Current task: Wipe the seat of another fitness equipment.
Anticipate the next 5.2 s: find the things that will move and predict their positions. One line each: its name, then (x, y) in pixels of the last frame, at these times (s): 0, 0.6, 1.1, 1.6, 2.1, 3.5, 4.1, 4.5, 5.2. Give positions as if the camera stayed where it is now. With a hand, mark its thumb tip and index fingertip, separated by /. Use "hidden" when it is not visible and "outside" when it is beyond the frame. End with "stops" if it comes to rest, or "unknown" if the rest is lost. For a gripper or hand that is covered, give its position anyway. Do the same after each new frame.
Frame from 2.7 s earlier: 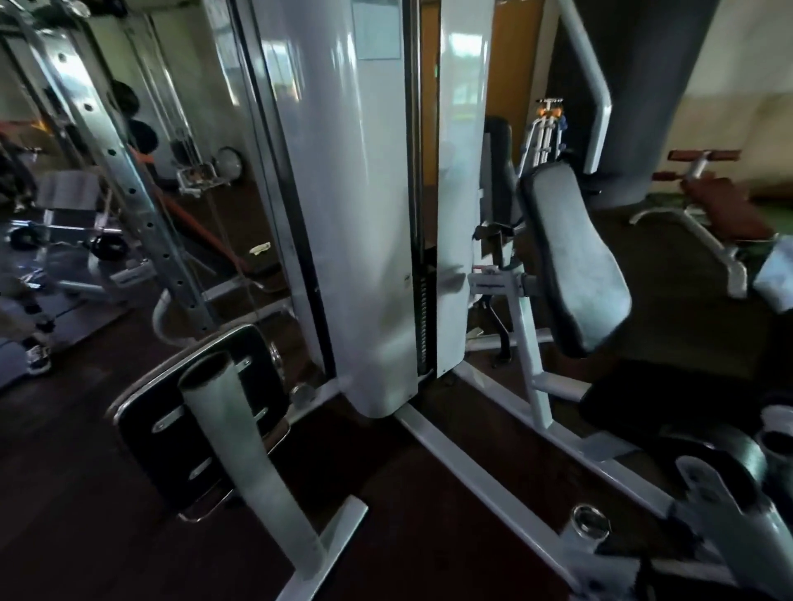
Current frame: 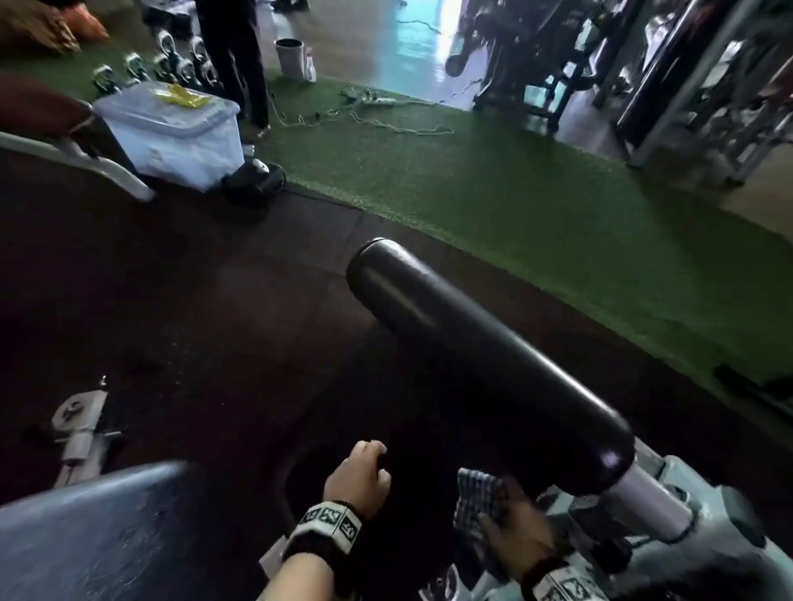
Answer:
blue and white checkered cloth: hidden (479, 462) (521, 451) (530, 437) (497, 434) (518, 438) (471, 413) (460, 381) (453, 380)

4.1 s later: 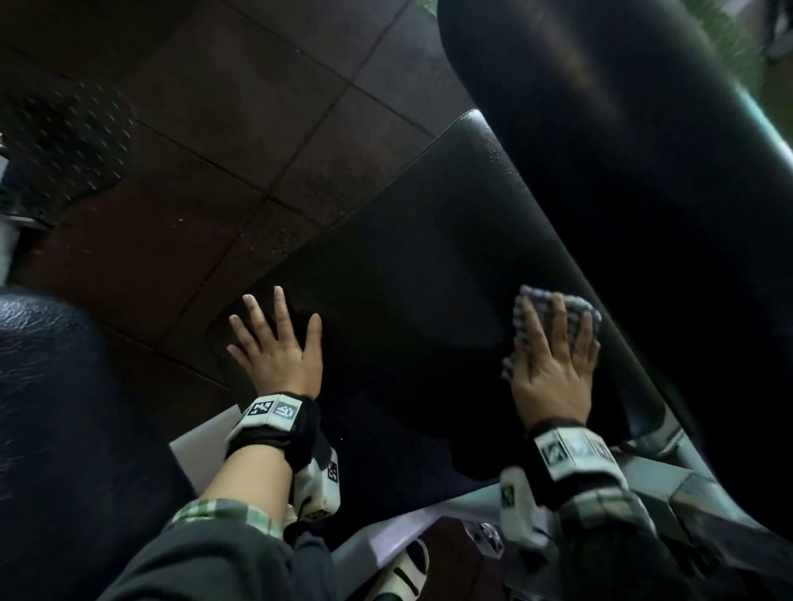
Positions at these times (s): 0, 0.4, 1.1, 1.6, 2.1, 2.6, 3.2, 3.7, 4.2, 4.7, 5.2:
blue and white checkered cloth: (554, 327) (552, 274) (543, 271) (563, 287) (518, 282) (484, 248) (489, 232) (503, 197) (467, 177) (447, 168) (449, 138)
left hand: (316, 320)/(275, 289) (315, 320)/(274, 288) (315, 319)/(274, 288) (313, 315)/(274, 287) (313, 315)/(272, 286) (311, 314)/(272, 286) (312, 316)/(265, 286) (314, 314)/(260, 292) stops
right hand: (514, 347)/(523, 304) (554, 267)/(546, 267) (519, 278)/(534, 247) (567, 277)/(559, 283) (490, 307)/(491, 260) (454, 273)/(450, 227) (453, 256)/(455, 211) (510, 192)/(481, 207) (439, 194)/(436, 154) (416, 195)/(410, 150) (422, 152)/(427, 104)

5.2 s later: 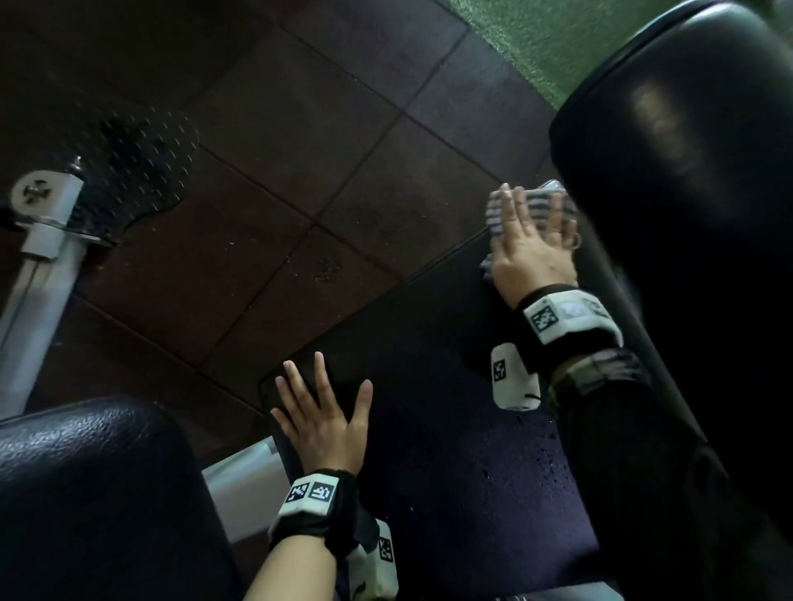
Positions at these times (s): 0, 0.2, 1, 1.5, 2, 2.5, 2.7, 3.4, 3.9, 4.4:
blue and white checkered cloth: (529, 219) (467, 281) (538, 307) (500, 334) (478, 337) (537, 346) (493, 387) (521, 422) (550, 401) (624, 464)
right hand: (499, 232)/(507, 182) (448, 333)/(429, 287) (513, 356)/(503, 289) (483, 390)/(463, 328) (458, 378)/(439, 329) (498, 386)/(498, 321) (474, 446)/(449, 380) (501, 487)/(473, 417) (519, 451)/(508, 383) (580, 492)/(589, 429)

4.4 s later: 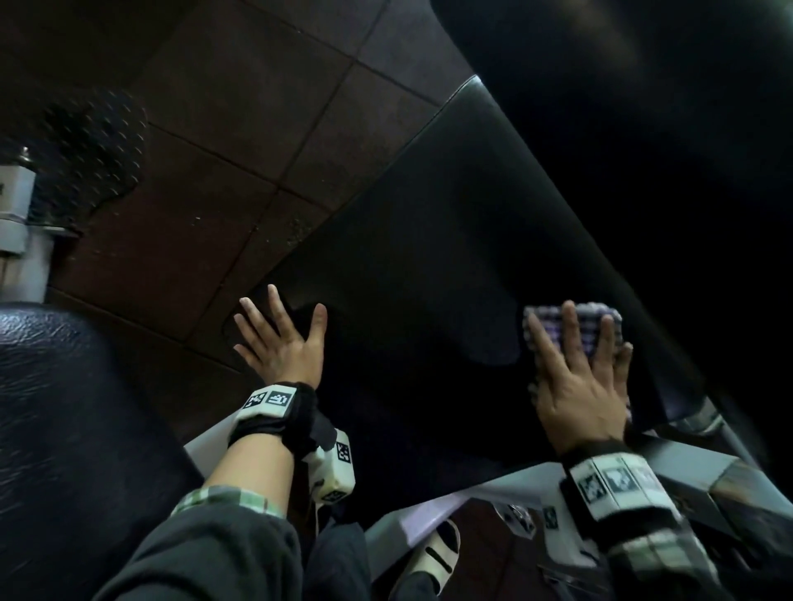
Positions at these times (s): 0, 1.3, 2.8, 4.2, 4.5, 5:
blue and white checkered cloth: (572, 341) (523, 388) (460, 378) (405, 326) (462, 345) (433, 321)
left hand: (321, 308)/(266, 285) (318, 310)/(266, 285) (318, 310)/(270, 285) (318, 311)/(268, 286) (318, 312)/(268, 286) (430, 321)/(391, 272)
right hand: (536, 376)/(537, 314) (506, 431)/(486, 374) (437, 426)/(420, 365) (396, 379)/(364, 324) (453, 395)/(418, 345) (482, 310)/(490, 263)

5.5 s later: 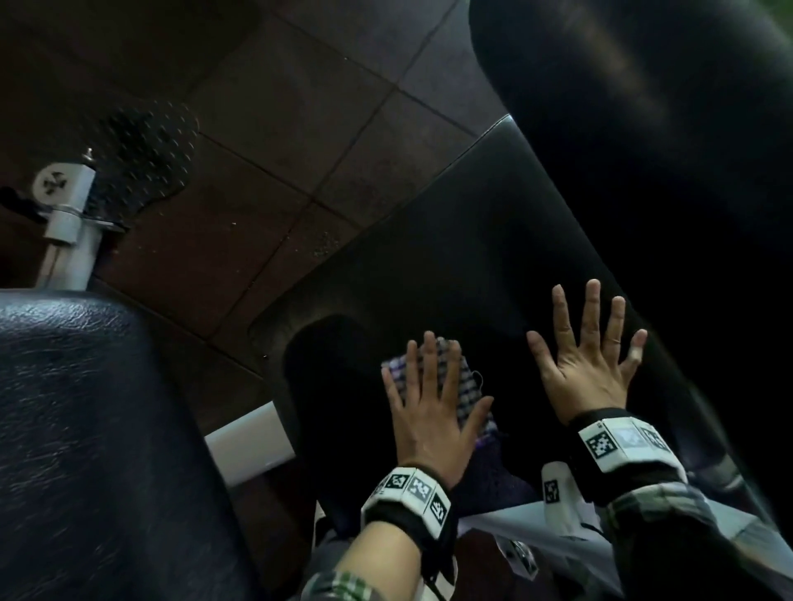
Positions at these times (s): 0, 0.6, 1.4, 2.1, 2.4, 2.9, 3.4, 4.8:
blue and white checkered cloth: (435, 385) (388, 330) (452, 312) (434, 290) (400, 231) (410, 238) (391, 279) (330, 286)
left hand: (482, 395)/(448, 347) (432, 326)/(388, 291) (497, 316)/(460, 273) (472, 293)/(447, 250) (422, 230)/(398, 195) (445, 238)/(418, 197) (429, 279)/(396, 250) (358, 278)/(319, 266)

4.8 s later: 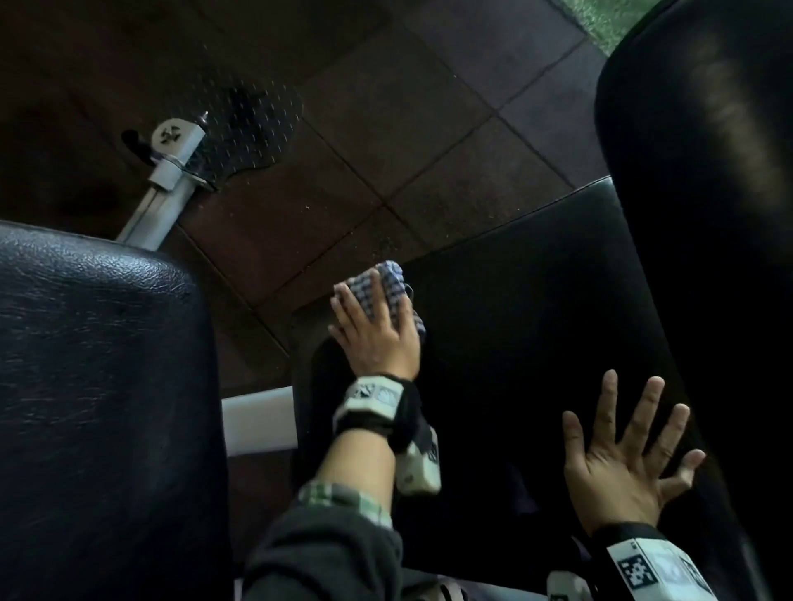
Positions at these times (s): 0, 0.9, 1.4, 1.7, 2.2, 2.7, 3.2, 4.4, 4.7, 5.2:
blue and white checkered cloth: (378, 299) (336, 335) (320, 328) (348, 397) (336, 409) (325, 365) (362, 387) (369, 490) (321, 457) (379, 478)
left hand: (407, 300)/(373, 276) (367, 340)/(330, 327) (342, 323)/(302, 318) (373, 392)/(342, 390) (357, 400)/(326, 398) (351, 370)/(314, 358) (393, 398)/(352, 370) (411, 490)/(368, 472) (353, 458)/(306, 440) (424, 514)/(381, 466)
right hand: (563, 411)/(610, 369) (562, 405)/(609, 368) (562, 414)/(606, 370) (564, 413)/(607, 371) (564, 415)/(607, 373) (564, 416)/(607, 372) (565, 414)/(607, 373) (565, 417)/(608, 375) (566, 416)/(610, 375) (574, 428)/(610, 381)

